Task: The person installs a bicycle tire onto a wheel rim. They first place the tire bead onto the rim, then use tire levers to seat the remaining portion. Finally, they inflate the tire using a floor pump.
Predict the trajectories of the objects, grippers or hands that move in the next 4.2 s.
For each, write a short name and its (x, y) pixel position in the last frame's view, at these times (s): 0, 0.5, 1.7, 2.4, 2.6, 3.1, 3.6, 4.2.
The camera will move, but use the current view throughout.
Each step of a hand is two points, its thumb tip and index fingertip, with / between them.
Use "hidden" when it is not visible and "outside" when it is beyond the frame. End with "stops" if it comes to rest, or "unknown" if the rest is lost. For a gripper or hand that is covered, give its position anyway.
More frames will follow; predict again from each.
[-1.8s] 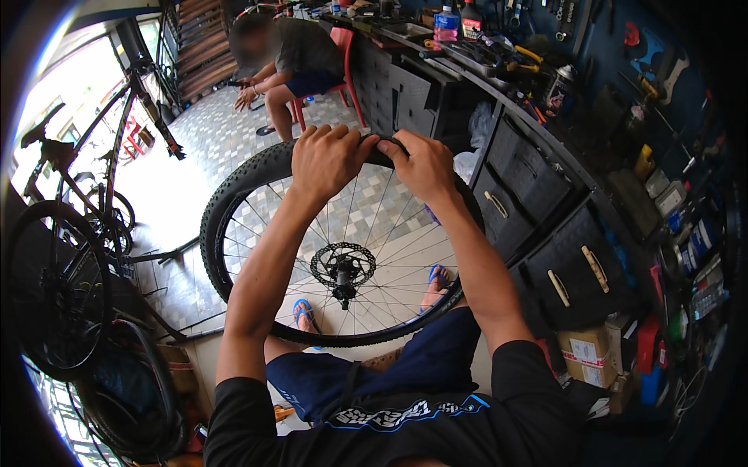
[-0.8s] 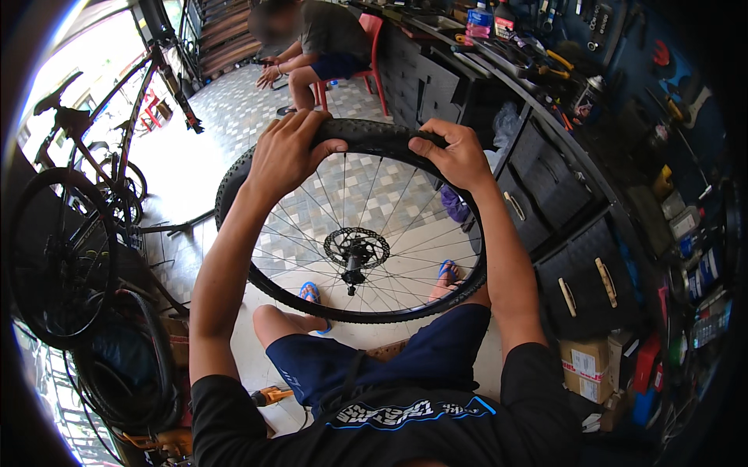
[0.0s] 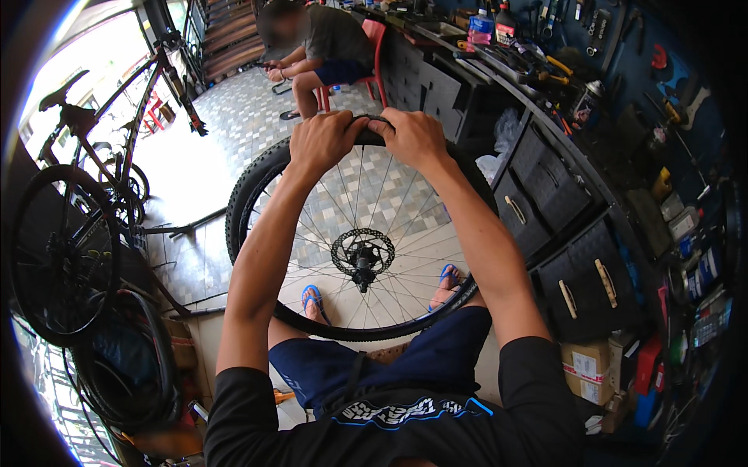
bicycle wheel with black knobby tire: (362, 233) (361, 235) (377, 214) (381, 245) (378, 244) (381, 231) (380, 230) (377, 240)
dark olive rag: hidden hidden hidden hidden hidden (630, 116) (626, 124) (622, 172)
left hand: (363, 122)/(346, 129) (362, 123)/(343, 131) (294, 201)/(295, 196) (361, 234)/(349, 231) (365, 230)/(350, 229) (358, 215)/(343, 215) (354, 219)/(339, 219) (356, 218)/(339, 222)
right hand: (369, 124)/(387, 124) (367, 127)/(384, 125) (372, 172)/(374, 152) (384, 206)/(381, 192) (406, 181)/(406, 163) (617, 124)/(622, 114) (637, 115)/(639, 113) (635, 148)/(634, 142)

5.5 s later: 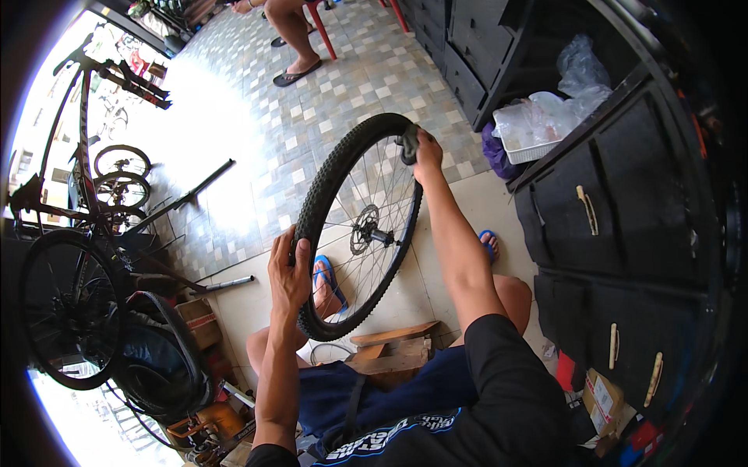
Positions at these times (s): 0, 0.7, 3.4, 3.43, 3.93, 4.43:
bicycle wheel with black knobby tire: (361, 228) (347, 218) (336, 209) (336, 210) (349, 228) (395, 234)
dark olive rag: (409, 144) (321, 301) (418, 247) (417, 255) (378, 325) (593, 293)
left hand: (301, 236)/(293, 223) (280, 181)/(280, 181) (281, 254)/(260, 238) (280, 251)/(262, 236) (303, 199)/(286, 178) (380, 241)/(388, 205)
right hand: (419, 128)/(417, 129) (319, 313)/(319, 295) (410, 255)/(417, 260) (408, 262)/(416, 267) (366, 313)/(367, 315) (605, 299)/(601, 283)

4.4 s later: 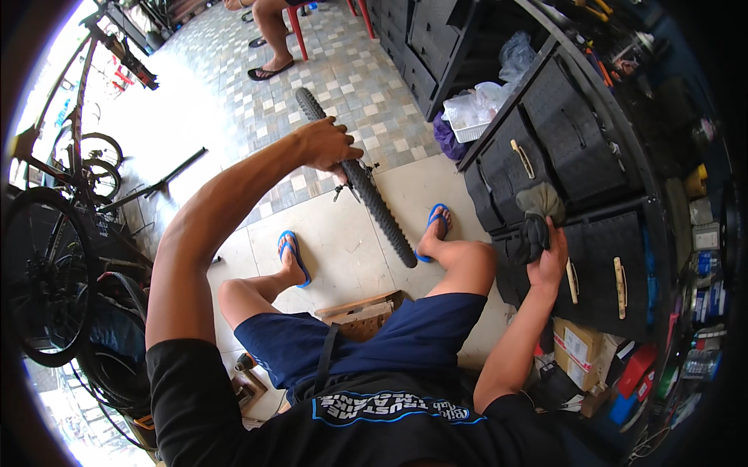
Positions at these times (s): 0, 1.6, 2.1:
bicycle wheel with black knobby tire: (356, 177) (309, 172) (306, 180)
dark olive rag: (536, 218) (353, 131) (277, 159)
left hand: (344, 181)/(351, 155) (266, 182)/(262, 181) (260, 143)/(258, 165)
right hand: (548, 221)/(542, 210) (347, 130)/(356, 132) (267, 174)/(276, 177)

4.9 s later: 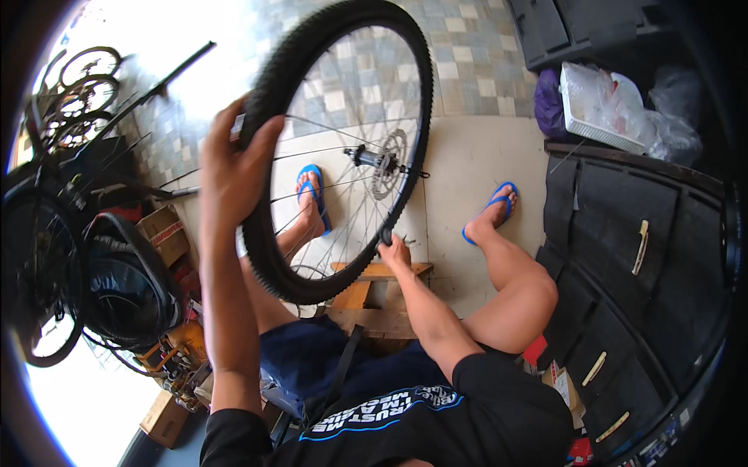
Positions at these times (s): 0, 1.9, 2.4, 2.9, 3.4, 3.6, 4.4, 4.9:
bicycle wheel with black knobby tire: (341, 152) (327, 318) (464, 339) (615, 276) (646, 254) (644, 259) (538, 354) (538, 354)
left hand: (275, 121)/(256, 101) (333, 113)/(340, 127) (554, 54)/(529, 57) (635, 79)/(621, 76) (669, 186)/(647, 147) (673, 206)/(656, 162) (235, 118)/(317, 69) (96, 291)/(86, 274)

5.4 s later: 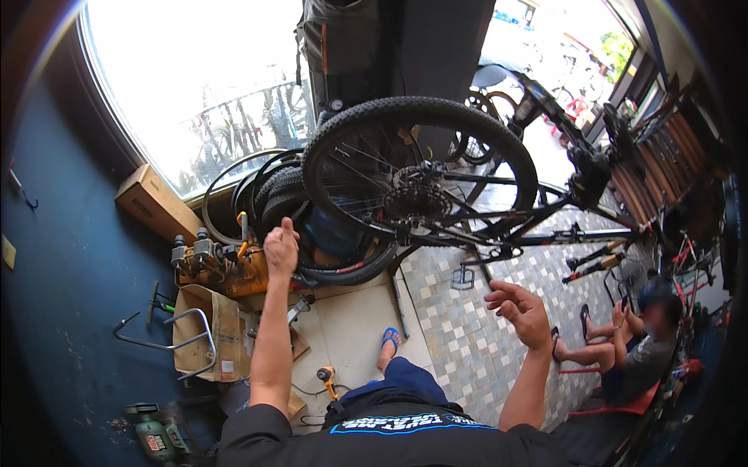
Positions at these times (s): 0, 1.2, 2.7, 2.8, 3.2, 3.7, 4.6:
black air hose: hidden (428, 69) (627, 65) (644, 84) (684, 249) (528, 407) outside
left hand: (287, 219)/(297, 240) (326, 105)/(324, 115) unknown
right hand: (501, 305)/(494, 283) (492, 200)/(505, 196) unknown

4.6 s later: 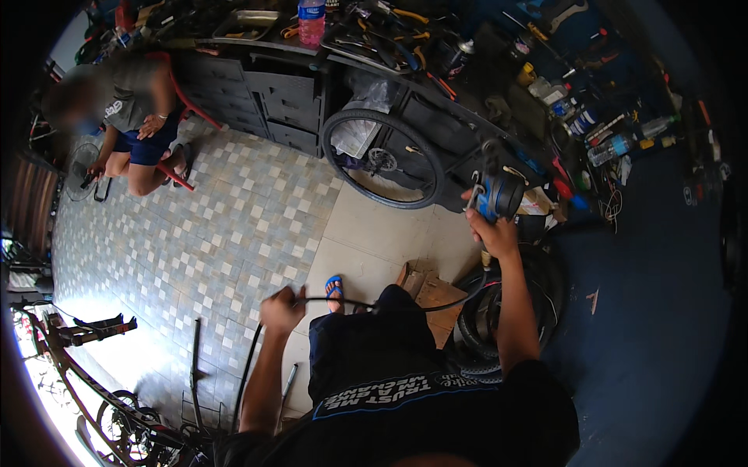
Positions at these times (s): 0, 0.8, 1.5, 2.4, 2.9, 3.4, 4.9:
bicycle wheel with black knobby tire: (382, 159) (382, 159) (365, 169) (316, 224) (336, 255) stops
blue tire inflator with gauge: (496, 196) (445, 177) (457, 193) (392, 233) (397, 268) (377, 260) (357, 271)
black air hose: (339, 301) hidden hidden hidden outside (318, 441) (330, 444)
left hand: (302, 287)/(290, 302) (405, 232)/(388, 228) (424, 167)/(416, 169) (332, 241)/(311, 240) (340, 234)/(326, 249) (353, 275)/(335, 278) (332, 261)/(329, 274)
right hand: (467, 212)/(466, 198) (449, 195)/(442, 194) (458, 214)/(456, 211) (409, 237)/(403, 224) (417, 270)/(408, 259) (398, 267)/(388, 259) (378, 283)/(370, 281)

